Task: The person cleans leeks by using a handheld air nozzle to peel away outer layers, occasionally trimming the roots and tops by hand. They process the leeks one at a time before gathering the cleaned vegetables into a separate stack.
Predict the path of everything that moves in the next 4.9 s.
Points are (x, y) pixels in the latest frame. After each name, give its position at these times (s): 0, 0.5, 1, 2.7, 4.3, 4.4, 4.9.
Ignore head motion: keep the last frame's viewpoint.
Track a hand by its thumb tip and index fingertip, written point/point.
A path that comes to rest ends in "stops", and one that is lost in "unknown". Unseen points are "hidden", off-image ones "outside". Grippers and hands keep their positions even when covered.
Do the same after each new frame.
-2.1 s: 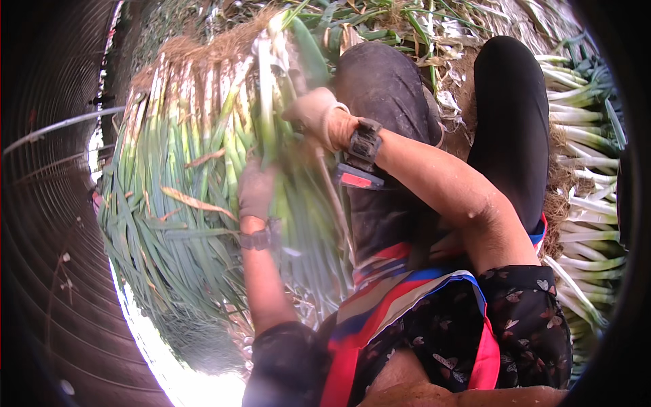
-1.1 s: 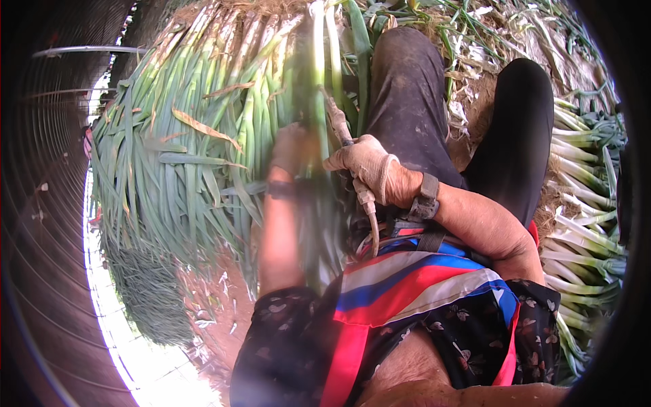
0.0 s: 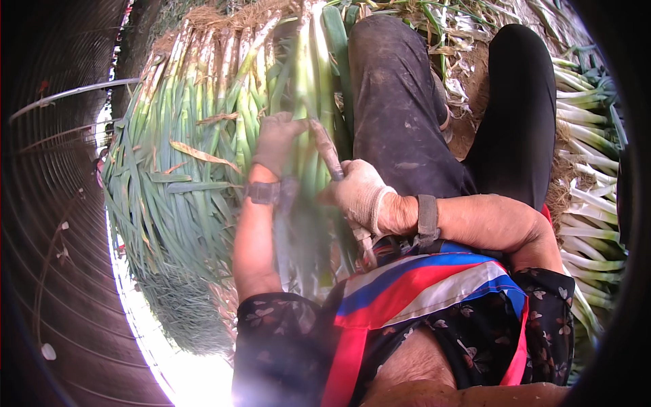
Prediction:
air nozzle with hose: (332, 163) (331, 148) (329, 79) (335, 63) (304, 127) (296, 144) (304, 135)
slender leek: (303, 127) (302, 118) (306, 92) (310, 98) stops
long leek: (327, 102) (326, 88) (330, 50) (321, 34) (317, 81) stops
green and white leek: hidden hidden hidden (261, 74) (266, 98) (261, 102) (262, 110)
left hand: (307, 129)/(310, 121) (301, 113)/(299, 110) (306, 120)/(309, 112) (298, 143)/(299, 133) (277, 118)/(272, 116) (266, 113)/(264, 114) (203, 47)/(178, 39)
right hand: (319, 194)/(331, 191) (314, 178)/(324, 174) (298, 101)/(306, 105) (304, 91)/(304, 90) (293, 161)/(299, 160) (287, 164)/(296, 162) (296, 159)/(305, 156)

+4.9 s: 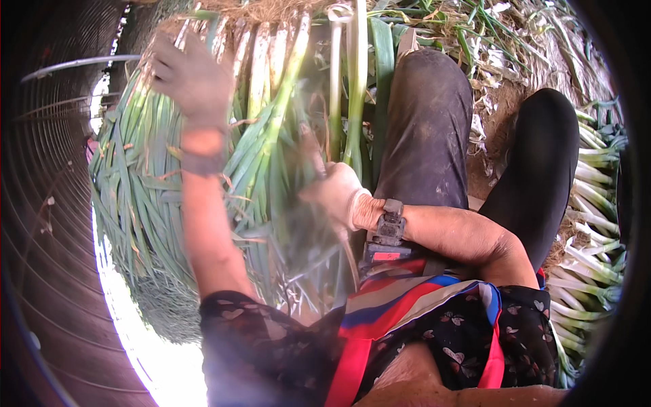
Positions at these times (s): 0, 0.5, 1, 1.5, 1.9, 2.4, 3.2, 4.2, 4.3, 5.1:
air nozzle with hose: (317, 163) (327, 134) (310, 110) (308, 102) (331, 155) (351, 130) (327, 153) (295, 210) (297, 204) (306, 103)
green and white leek: (273, 127) (297, 107) (295, 126) (275, 141) (268, 134) (380, 126) (364, 183) stops
thick leek: hidden hidden hidden hidden hidden hidden (271, 133) (264, 147) (269, 145) (291, 144)
left hand: (211, 43)/(182, 30) (301, 118)/(289, 116) (306, 164)/(296, 158) (285, 152)/(281, 140) (267, 118)/(278, 127) (368, 213)/(366, 197) (310, 146)/(285, 130) (270, 153)/(257, 150) (273, 151)/(258, 150) (310, 166)/(297, 159)
right hand: (306, 190)/(316, 186) (327, 146)/(319, 145) (304, 162)/(307, 151) (309, 148)/(303, 140) (316, 182)/(327, 176) (328, 153)/(341, 165) (309, 177)/(319, 172) (294, 239)/(301, 224) (293, 235)/(300, 221) (286, 138)/(294, 126)

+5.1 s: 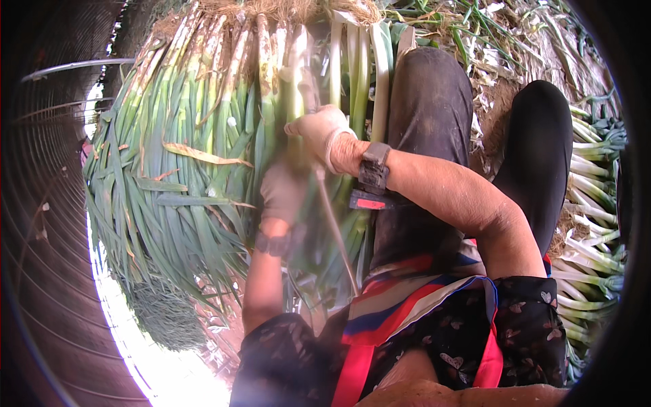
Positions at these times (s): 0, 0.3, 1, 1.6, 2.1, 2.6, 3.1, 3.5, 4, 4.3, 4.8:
air nozzle with hose: (309, 100) (302, 63) (315, 174) (326, 202) (315, 177) (296, 97) (293, 126) (375, 103) (302, 151) (299, 160) (305, 180)
thick leek: (293, 142) (292, 158) (278, 153) (281, 146) (281, 141) (283, 148) (291, 220) (289, 127) (357, 133) stops
left hand: (312, 164)/(299, 158) (296, 179)/(283, 173) (268, 163)/(286, 150) (274, 129)/(276, 124) (256, 123)/(243, 121) (308, 165)/(284, 155) (282, 210)/(301, 188) (301, 124)/(306, 110) (306, 189)/(298, 179) (273, 128)/(254, 124) (250, 103)/(253, 97)
right hand: (289, 134)/(297, 124) (286, 86)/(296, 93) (309, 213)/(318, 201) (317, 237)/(331, 222) (307, 204)/(317, 200) (281, 124)/(300, 125) (288, 156)/(302, 154) (337, 128)/(353, 141) (287, 184)/(297, 185) (285, 197)/(294, 190) (287, 200)/(301, 193)

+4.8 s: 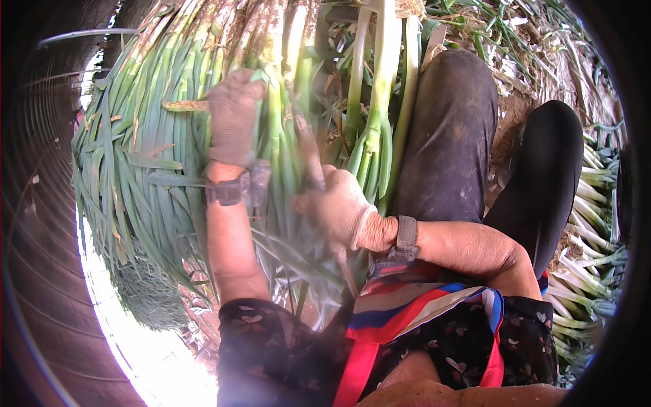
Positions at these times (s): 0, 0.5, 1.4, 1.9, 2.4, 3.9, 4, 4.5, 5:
air nozzle with hose: (314, 171) (301, 141) (287, 96) (313, 157) (322, 192) (320, 116) (312, 113) (320, 169) (309, 178)
green and white leek: (275, 107) (274, 100) (279, 184) (271, 121) (299, 188) (367, 126) (370, 108) stops
left hand: (261, 81)/(265, 75) (278, 114)/(268, 117) (283, 189)/(289, 179) (279, 120)/(284, 115) (305, 194)/(299, 179) (327, 201)/(331, 191) (314, 211)/(318, 201) (288, 111)/(269, 94) (271, 96)/(265, 95)
right hand: (294, 192)/(309, 184) (286, 165)/(299, 167) (275, 126)/(291, 135) (308, 185)/(309, 179) (312, 221)/(322, 204) (300, 147)/(305, 159) (290, 144)/(298, 155) (305, 192)/(317, 191) (297, 204)/(311, 204)

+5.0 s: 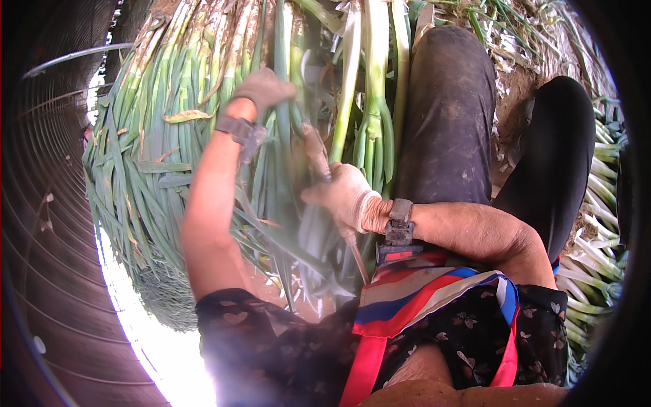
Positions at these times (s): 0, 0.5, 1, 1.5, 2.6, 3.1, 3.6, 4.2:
air nozzle with hose: (319, 163) (333, 153) (319, 100) (311, 56) (348, 133) (353, 125) (342, 154) (313, 156)
green and white leek: (296, 86) (296, 86) (301, 96) (305, 125) (319, 119) (350, 72) stops
slender leek: hidden hidden hidden hidden hidden (304, 85) (303, 106) (280, 113)
left hand: (281, 86)/(275, 86) (243, 20)/(253, 24) (295, 109)/(296, 105) (302, 121)/(303, 113) (299, 107)/(321, 104) (335, 117)/(313, 103) (302, 102)/(307, 91) (279, 98)/(273, 97)
right hand: (308, 188)/(322, 188) (319, 182)/(328, 179) (292, 138)/(306, 146) (282, 95)/(300, 99) (327, 166)/(339, 160) (328, 150)/(342, 160) (324, 183)/(336, 186) (308, 193)/(317, 186)

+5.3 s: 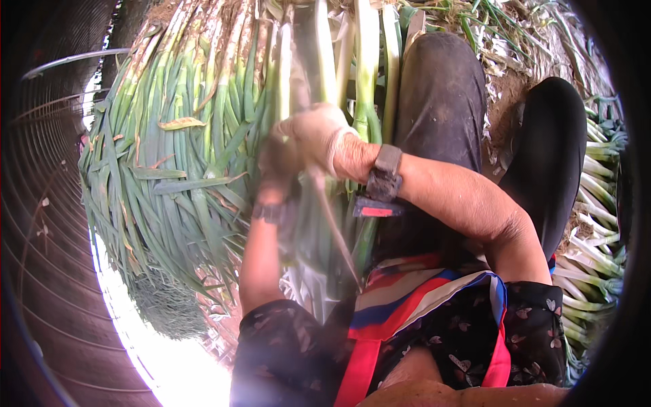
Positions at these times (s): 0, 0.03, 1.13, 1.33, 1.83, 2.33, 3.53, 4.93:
air nozzle with hose: (300, 97) (308, 90) (297, 85) (295, 74) (297, 147) (293, 145) (290, 124) (367, 107)
slender leek: (282, 122) (289, 113) (287, 147) (288, 143) (307, 116) (301, 108) (301, 108) hidden
green and white leek: hidden hidden (271, 86) (271, 86) (271, 86) (272, 104) (273, 151) (303, 101)
left hand: (299, 137)/(294, 132) (298, 140)/(294, 134) (289, 167)/(294, 156) (295, 158)/(298, 154) (306, 145)/(301, 131) (277, 103)/(267, 105) (276, 163)/(279, 163) (330, 118)/(295, 95)
right hand: (284, 132)/(296, 137) (285, 121)/(297, 127) (273, 111)/(289, 116) (274, 102)/(293, 107) (285, 172)/(292, 169) (280, 174)/(293, 180) (274, 151)/(288, 159) (337, 133)/(344, 138)

